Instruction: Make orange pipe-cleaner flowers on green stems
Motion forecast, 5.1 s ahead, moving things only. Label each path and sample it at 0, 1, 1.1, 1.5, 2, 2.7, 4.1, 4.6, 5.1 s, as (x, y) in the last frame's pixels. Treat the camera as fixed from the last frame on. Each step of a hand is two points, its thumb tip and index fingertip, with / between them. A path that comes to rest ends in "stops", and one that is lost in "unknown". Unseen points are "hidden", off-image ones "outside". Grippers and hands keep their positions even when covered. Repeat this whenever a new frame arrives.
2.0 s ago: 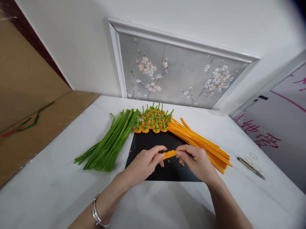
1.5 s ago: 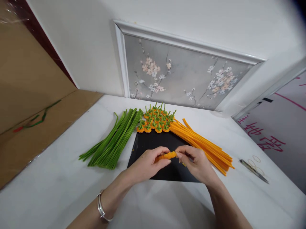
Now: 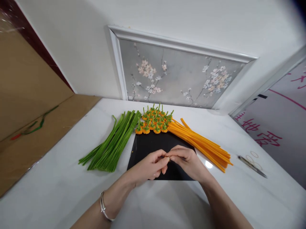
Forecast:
coiled orange pipe cleaner: (162, 160) (155, 148) (154, 146) (153, 148) (165, 161) (168, 157) hidden hidden (159, 157)
thin wooden stick: hidden (178, 134) (178, 135) (175, 140) (174, 147) stops
left hand: (170, 156)/(168, 162) (163, 148)/(161, 149) (162, 148)/(160, 146) (161, 149)/(159, 145) (170, 167)/(169, 153) (172, 162)/(172, 161) unknown
right hand: (170, 156)/(165, 158) (194, 135)/(191, 134) (192, 136)/(189, 134) (188, 146)/(186, 150) (171, 164)/(163, 156) (174, 156)/(170, 157) (115, 158)/(111, 163) (118, 159)/(113, 164) (142, 149)/(138, 149)

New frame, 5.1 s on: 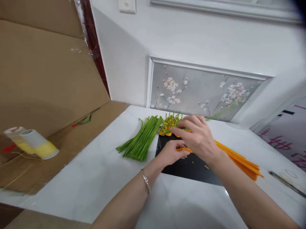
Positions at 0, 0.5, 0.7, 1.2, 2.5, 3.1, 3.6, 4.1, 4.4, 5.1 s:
coiled orange pipe cleaner: (185, 149) (186, 139) (190, 138) (188, 139) (188, 145) (185, 145) (186, 146) (186, 142) (187, 142) (190, 141)
green pipe cleaner: (210, 118) (204, 139) (207, 138) (207, 138) (200, 145) (201, 145) (203, 146) (204, 145) stops
left hand: (191, 152)/(192, 148) (188, 139)/(186, 139) (189, 137)/(188, 138) (187, 138)/(185, 140) (191, 147)/(192, 143) (186, 147)/(188, 143) (189, 150)/(189, 140) (185, 143)/(186, 141) (187, 144)/(187, 139) (190, 142)/(188, 138)
right hand: (176, 133)/(172, 134) (212, 140)/(205, 139) (215, 138)/(209, 139) (215, 139)/(209, 139) (203, 144)/(199, 146) (204, 146)/(199, 145) (204, 147)/(198, 145) (209, 145)/(203, 144) stops

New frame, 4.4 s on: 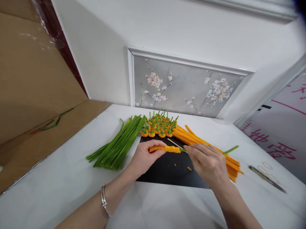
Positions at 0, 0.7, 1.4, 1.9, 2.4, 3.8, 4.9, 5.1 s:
coiled orange pipe cleaner: (166, 149) (168, 148) (171, 148) (169, 151) (169, 154) (169, 161) (169, 161) (172, 157)
green pipe cleaner: (186, 151) (185, 150) (221, 159) (223, 161) (217, 161) (185, 155) (184, 154) (187, 150)
left hand: (165, 151)/(167, 145) (167, 150)/(166, 144) (164, 149)/(165, 146) (168, 154)/(168, 149) (170, 157)/(171, 150) (171, 152)/(172, 168) (168, 147)/(171, 171) (172, 153)/(166, 166)
right hand: (189, 149)/(184, 149) (188, 150)/(183, 148) (189, 150)/(183, 151) (191, 153)/(182, 153) (187, 156)/(177, 148) (186, 155)/(179, 153) (189, 152)/(182, 152) (192, 151)/(186, 148)

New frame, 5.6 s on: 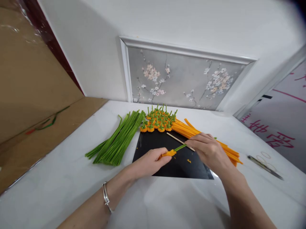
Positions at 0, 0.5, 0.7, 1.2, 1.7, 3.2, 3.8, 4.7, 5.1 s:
coiled orange pipe cleaner: (168, 154) (170, 154) (170, 153) (167, 153) (155, 170) (168, 137) (160, 135) (166, 135) (165, 136)
green pipe cleaner: (182, 147) (177, 152) (141, 184) (176, 148) (144, 184) (181, 145) (167, 146) (179, 133) (179, 135)
left hand: (172, 156)/(166, 162) (175, 155)/(173, 163) (174, 151)/(170, 160) (172, 149)/(169, 159) (175, 156)/(171, 164) (166, 140)/(166, 137) (161, 136)/(158, 129) (165, 138)/(163, 130) (164, 141)/(164, 136)
right hand: (192, 144)/(185, 145) (183, 149)/(177, 152) (179, 150)/(172, 154) (187, 146)/(178, 147) (184, 149)/(175, 150) (183, 148)/(176, 150) (174, 152)/(173, 157) (181, 147)/(174, 148) (178, 151)/(173, 152)

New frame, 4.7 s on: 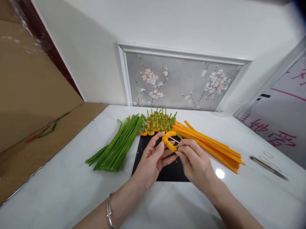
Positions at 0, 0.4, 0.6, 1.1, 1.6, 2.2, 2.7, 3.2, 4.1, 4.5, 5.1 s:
coiled orange pipe cleaner: (166, 139) (165, 140) (165, 141) (167, 143) (169, 156) (171, 152) (171, 155) (174, 153) (169, 153) (170, 157) (170, 159)
green pipe cleaner: (179, 137) (179, 139) (180, 140) (179, 141) (175, 151) (186, 159) (186, 160) (188, 158) (180, 159) (183, 164) (182, 167)
left hand: (165, 142)/(164, 134) (165, 145)/(165, 140) (165, 145)/(163, 139) (165, 153)/(165, 136) (172, 159)/(179, 159) (171, 154)/(173, 152) (175, 160)/(177, 153) (173, 156)/(174, 152) (172, 156)/(173, 151) (176, 160)/(178, 157) (177, 163)/(180, 161)
right hand: (181, 151)/(175, 152) (179, 155)/(174, 156) (176, 159)/(170, 156) (181, 156)/(178, 152) (185, 156)/(178, 158) (190, 153)/(181, 157) (186, 154)/(181, 156) (190, 152)/(182, 151) (183, 154)/(182, 158) (184, 155)/(180, 157) (183, 157)/(179, 161)

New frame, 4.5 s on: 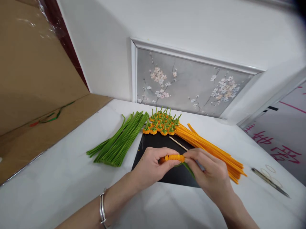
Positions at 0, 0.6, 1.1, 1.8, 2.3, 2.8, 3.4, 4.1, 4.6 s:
coiled orange pipe cleaner: (173, 158) (173, 160) (179, 152) (177, 148) (185, 160) (183, 171) (175, 157) (174, 160) (172, 157)
green pipe cleaner: (186, 166) (185, 169) (188, 160) (184, 159) (177, 175) (172, 183) (184, 147) (182, 154) (180, 152)
left hand: (179, 161)/(181, 159) (180, 164)/(183, 163) (178, 154)/(176, 153) (171, 143)/(168, 141) (180, 154)/(181, 154) (185, 159)/(178, 170) (179, 152)/(179, 151) (176, 152)/(178, 154) (180, 164)/(180, 152)
right hand: (189, 158)/(185, 159) (186, 159)/(182, 163) (190, 154)/(188, 155) (186, 155)/(182, 154) (187, 150)/(185, 148) (182, 152)/(181, 157) (196, 145)/(193, 145) (189, 153)/(184, 156) (185, 155)/(182, 157)

